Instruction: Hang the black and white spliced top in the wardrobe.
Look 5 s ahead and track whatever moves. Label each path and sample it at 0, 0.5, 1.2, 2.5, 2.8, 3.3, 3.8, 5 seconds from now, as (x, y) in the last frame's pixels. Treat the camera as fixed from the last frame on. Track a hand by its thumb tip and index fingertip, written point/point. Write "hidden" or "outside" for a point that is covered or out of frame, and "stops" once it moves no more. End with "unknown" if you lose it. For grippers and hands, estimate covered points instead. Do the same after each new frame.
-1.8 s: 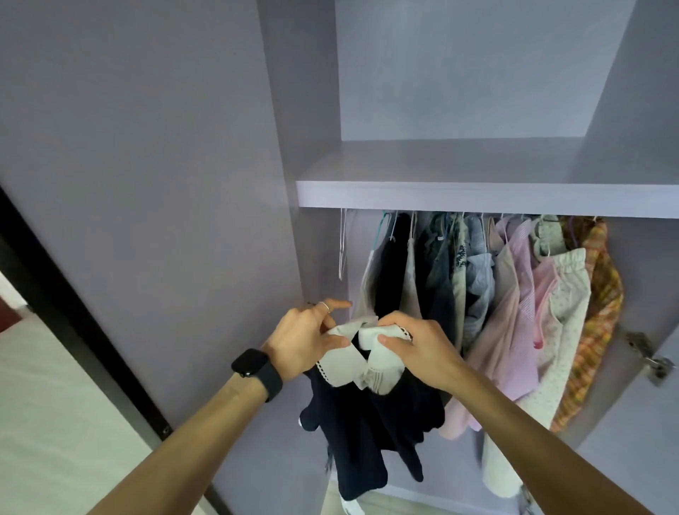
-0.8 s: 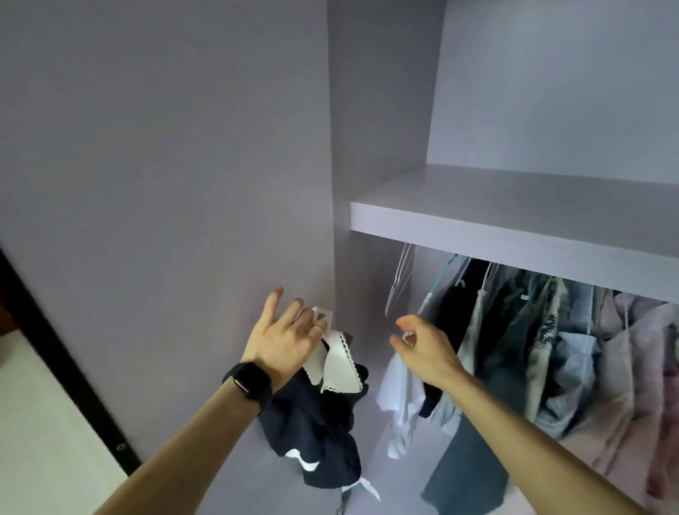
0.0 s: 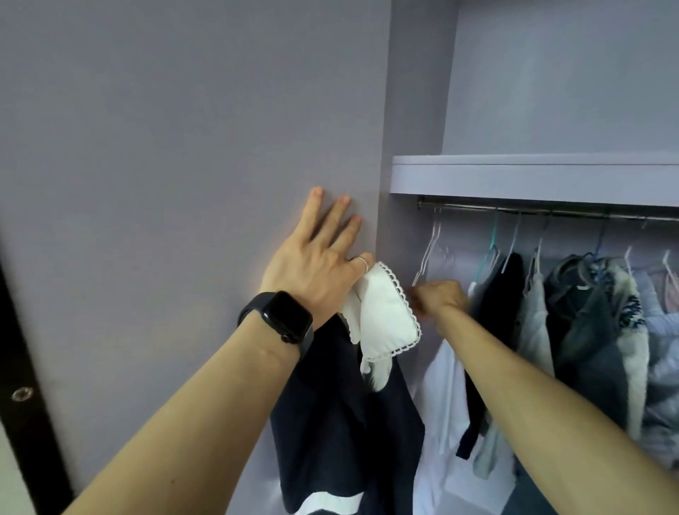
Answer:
black top with white collar: (348, 404) (347, 413) (362, 428) hidden hidden hidden outside outside
white wire hanger: (431, 260) (443, 248) (517, 283) outside hidden outside hidden hidden
left hand: (356, 269)/(368, 247) (357, 270)/(371, 247) (359, 272)/(377, 256) outside outside outside outside outside
right hand: (405, 292)/(409, 298) (443, 256)/(435, 274) (580, 305)/(595, 350) unknown

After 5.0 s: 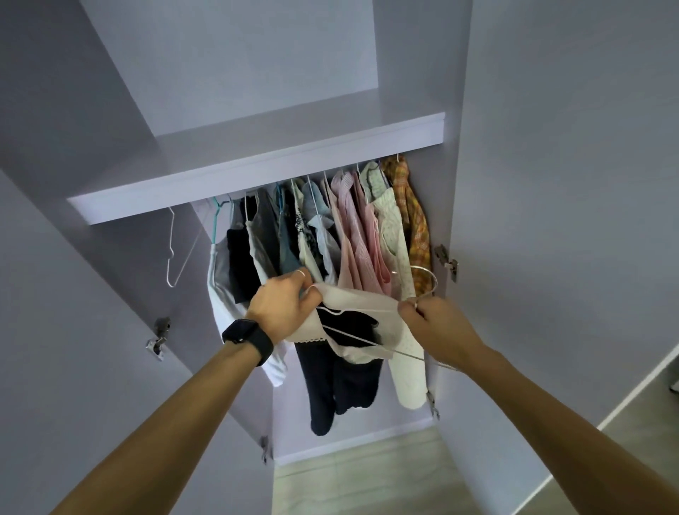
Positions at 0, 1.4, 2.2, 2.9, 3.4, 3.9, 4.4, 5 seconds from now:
black top with white collar: (342, 356) (291, 362) (314, 363) (375, 384) (350, 382) (341, 396) (369, 372) (349, 389)
white wire hanger: (390, 327) (310, 271) (294, 305) (320, 311) (316, 333) (305, 347) (298, 348) (314, 329)
left hand: (314, 287)/(303, 293) (261, 281)/(272, 265) (245, 316)/(255, 303) (291, 300)/(293, 338) (307, 320)/(295, 350) (313, 332)/(297, 359) (320, 338)/(317, 351) (311, 323)/(307, 339)
right hand: (402, 304)/(423, 331) (329, 303)/(361, 288) (402, 314)/(398, 305) (426, 300)/(425, 294) (427, 313)/(422, 307) (415, 304)/(414, 306) (423, 282)/(419, 288) (423, 306)/(422, 302)

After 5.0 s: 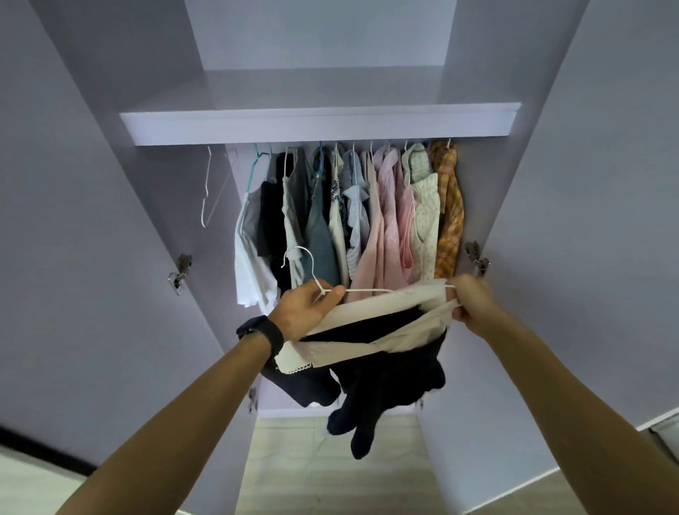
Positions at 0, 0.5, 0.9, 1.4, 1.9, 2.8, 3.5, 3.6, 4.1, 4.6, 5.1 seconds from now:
black top with white collar: (366, 359) (359, 344) (290, 331) (325, 315) (336, 293) (352, 272) (360, 316) (355, 318) (310, 254) (315, 270) (347, 269)
white wire hanger: (345, 295) (367, 268) (388, 284) (435, 255) (405, 221) (423, 227) (408, 243) (411, 248) (382, 197) (377, 215) (391, 211)
left hand: (343, 289)/(335, 304) (310, 292)/(311, 292) (317, 265)/(317, 262) (294, 225)/(288, 224) (346, 182)/(347, 181) (269, 164)/(273, 168) (271, 201)/(273, 213) (268, 203)/(271, 212) (329, 111)/(332, 124) (215, 113)/(221, 121) (231, 137)/(236, 143)
right hand: (453, 296)/(454, 292) (470, 300)/(464, 305) (377, 252)/(375, 258) (475, 249)/(464, 260) (439, 219)/(433, 233) (445, 214)/(440, 238) (436, 221)/(442, 250) (437, 231)/(444, 257) (392, 219)/(392, 230) (395, 202)/(400, 233) (416, 202)/(417, 231)

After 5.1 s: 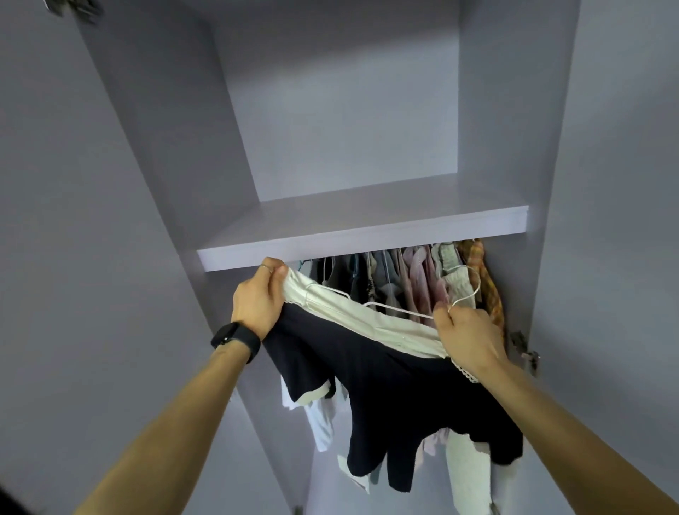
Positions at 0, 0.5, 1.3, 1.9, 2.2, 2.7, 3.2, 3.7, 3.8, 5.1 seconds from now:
black top with white collar: (382, 377) (398, 386) (440, 439) (433, 430) (402, 407) (370, 439) (390, 420) (395, 436) (406, 435) (333, 434)
white wire hanger: (419, 316) (441, 325) (432, 343) (436, 357) (441, 347) (381, 355) (387, 354) (394, 356) (400, 353) (333, 359)
left hand: (278, 268)/(282, 272) (299, 272)/(303, 278) (332, 329)/(332, 338) (308, 371)/(311, 369) (289, 345)/(292, 340) (319, 337)/(328, 328) (303, 398)/(298, 381) (340, 382)/(347, 368) (332, 395)/(343, 367) (352, 329)/(348, 348)
right hand: (442, 307)/(447, 335) (466, 313)/(478, 348) (473, 319)/(481, 346) (447, 343)/(464, 362) (453, 342)/(463, 361) (377, 334)/(394, 358) (387, 323)/(399, 344) (396, 326)/(411, 348) (400, 325)/(414, 347) (418, 359)/(419, 335)

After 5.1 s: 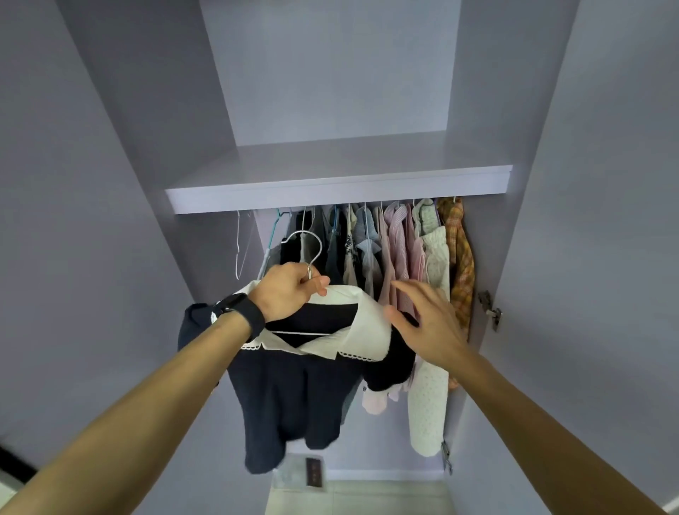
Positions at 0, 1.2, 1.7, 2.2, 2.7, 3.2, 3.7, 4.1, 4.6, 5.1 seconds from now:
black top with white collar: (302, 372) (341, 387) (360, 384) (267, 367) (218, 377) (165, 349) (207, 317) (230, 301) (222, 294) (212, 271)
white wire hanger: (306, 303) (354, 316) (356, 318) (284, 319) (245, 316) (230, 282) (249, 239) (261, 221) (255, 221) (248, 218)
white wire hanger: (242, 248) (242, 248) (242, 248) (242, 248) (242, 248) (242, 248) (242, 248) (242, 248) (242, 248) (230, 232)
left hand: (326, 275)/(321, 293) (324, 277)/(321, 264) (299, 317)/(299, 299) (280, 300)/(282, 303) (228, 312)/(233, 296) (193, 300)/(194, 280) (201, 281)/(199, 254) (205, 284)/(203, 257) (204, 281)/(202, 255) (205, 292)/(201, 262)
right hand: (389, 306)/(391, 284) (367, 301)/(367, 309) (370, 305)/(365, 304) (337, 326)/(319, 315) (258, 336)/(263, 342) (230, 293)/(232, 298) (244, 261)/(261, 248) (253, 240)/(266, 224) (254, 247)/(268, 228) (232, 247)/(237, 246)

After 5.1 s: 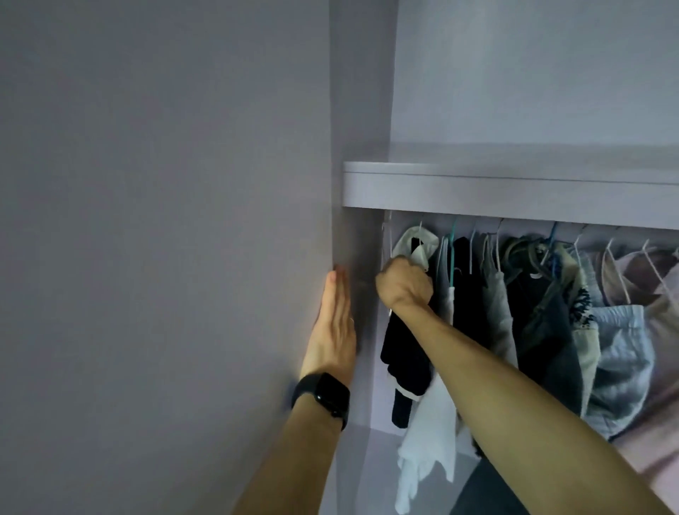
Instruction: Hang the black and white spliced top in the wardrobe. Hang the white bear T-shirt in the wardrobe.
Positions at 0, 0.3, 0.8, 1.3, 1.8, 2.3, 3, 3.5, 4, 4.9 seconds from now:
white wire hanger: (386, 250) (395, 250) (418, 362) outside hidden hidden hidden hidden hidden hidden
left hand: (351, 339)/(357, 289) (362, 350)/(354, 301) (374, 378)/(360, 334) outside unknown
right hand: (387, 273)/(390, 272) (398, 267)/(399, 269) (449, 416)/(445, 435) unknown

